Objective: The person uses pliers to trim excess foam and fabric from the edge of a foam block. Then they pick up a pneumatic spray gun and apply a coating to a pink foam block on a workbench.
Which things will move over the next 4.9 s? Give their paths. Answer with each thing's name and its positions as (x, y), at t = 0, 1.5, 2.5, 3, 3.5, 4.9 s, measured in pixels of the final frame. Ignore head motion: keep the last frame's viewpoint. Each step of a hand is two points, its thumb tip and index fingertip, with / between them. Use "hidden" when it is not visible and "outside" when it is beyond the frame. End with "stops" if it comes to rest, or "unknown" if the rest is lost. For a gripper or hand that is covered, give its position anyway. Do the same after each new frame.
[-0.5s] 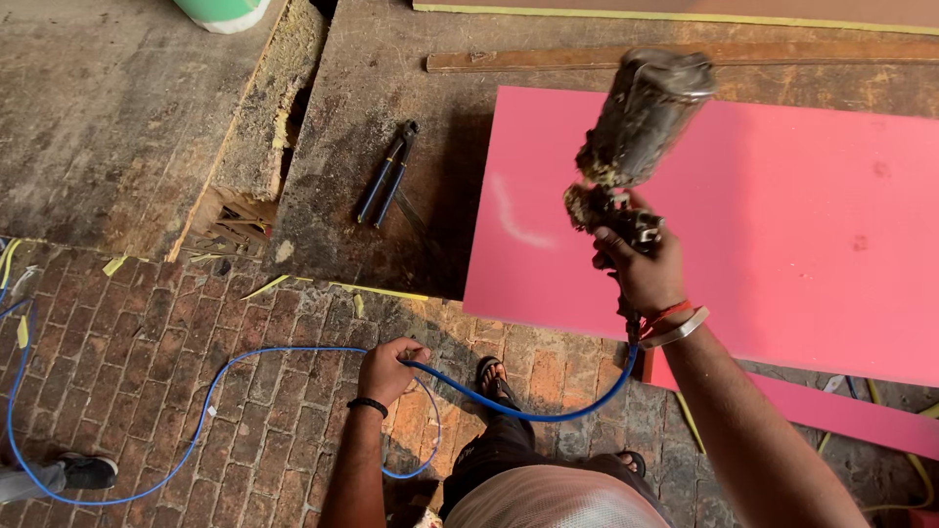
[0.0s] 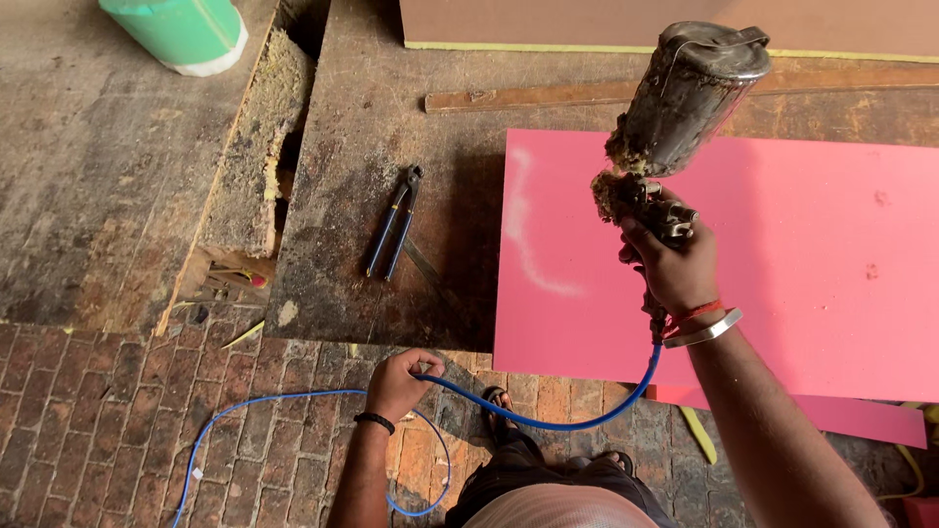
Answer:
metal pneumatic spray gun: (663, 150) outside outside outside outside outside
blue air hose: (543, 425) (791, 429) (937, 427) outside outside outside
left hand: (441, 370)/(439, 367) (635, 404)/(620, 398) (775, 394)/(755, 394) (778, 418)/(755, 414) (775, 453)/(758, 444) outside/(698, 506)
right hand: (627, 222)/(635, 192) outside outside outside outside outside

